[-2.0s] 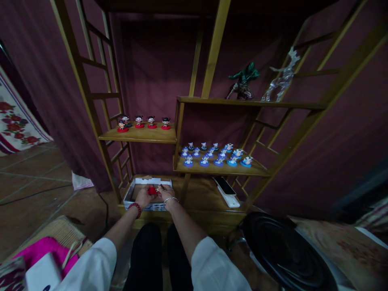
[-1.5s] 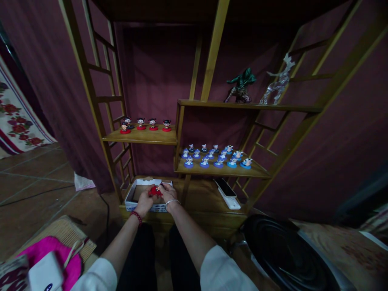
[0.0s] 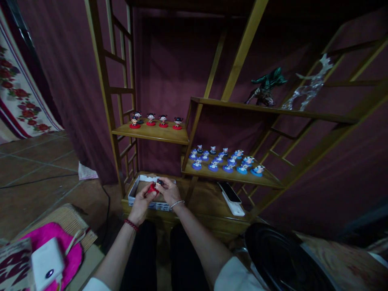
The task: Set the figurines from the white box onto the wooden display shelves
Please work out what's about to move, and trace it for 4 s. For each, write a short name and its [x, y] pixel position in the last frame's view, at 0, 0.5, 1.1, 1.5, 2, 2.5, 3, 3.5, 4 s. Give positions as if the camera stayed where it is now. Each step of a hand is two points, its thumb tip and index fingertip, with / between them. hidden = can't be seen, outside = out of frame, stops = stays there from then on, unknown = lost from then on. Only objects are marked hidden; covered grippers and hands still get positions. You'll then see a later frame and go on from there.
small black-hatted figurine on a red base: [155, 187] [154, 187] [151, 185] [151, 183] [149, 180] [149, 176] [148, 174] [146, 164] [147, 149]
left hand: [156, 192]/[154, 182] [155, 193]/[153, 183] [151, 190]/[150, 181] [151, 190]/[150, 181] [149, 187]/[147, 179] [147, 183]/[147, 175] [146, 180]/[146, 173] [145, 170]/[141, 165] [144, 157]/[142, 152]
right hand: [157, 187]/[157, 180] [155, 188]/[154, 181] [152, 184]/[151, 176] [153, 184]/[152, 175] [150, 187]/[151, 174] [148, 183]/[148, 172] [146, 181]/[147, 171] [145, 171]/[145, 164] [146, 158]/[147, 150]

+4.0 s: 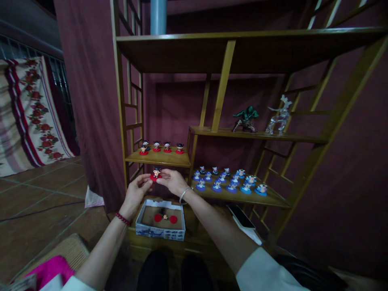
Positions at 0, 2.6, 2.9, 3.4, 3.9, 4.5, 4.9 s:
small black-hatted figurine on a red base: [156, 174] [158, 150] stops
left hand: [154, 181]/[151, 176] [159, 161]/[157, 154] [159, 161]/[157, 153] [159, 160]/[157, 154] [159, 160]/[156, 154] [157, 165]/[156, 157] [159, 172]/[157, 160]
right hand: [155, 181]/[155, 174] [157, 155]/[157, 151] [158, 155]/[157, 151] [158, 155]/[157, 151] [160, 155]/[160, 150] [164, 156]/[162, 152] [164, 160]/[159, 156]

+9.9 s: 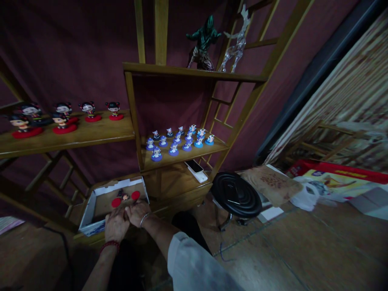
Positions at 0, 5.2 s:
left hand: [126, 212]/[127, 212] [121, 206]/[120, 196]
right hand: [126, 209]/[130, 214] [128, 204]/[126, 202]

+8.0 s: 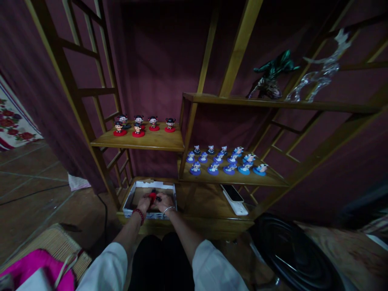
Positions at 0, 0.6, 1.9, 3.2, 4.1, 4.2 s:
small black-hatted figurine on a red base: [156, 197] [156, 198] [154, 209] [155, 211] [152, 212] [152, 212]
right hand: [156, 202]/[155, 198] [157, 202]/[154, 196] [153, 212]/[154, 205] stops

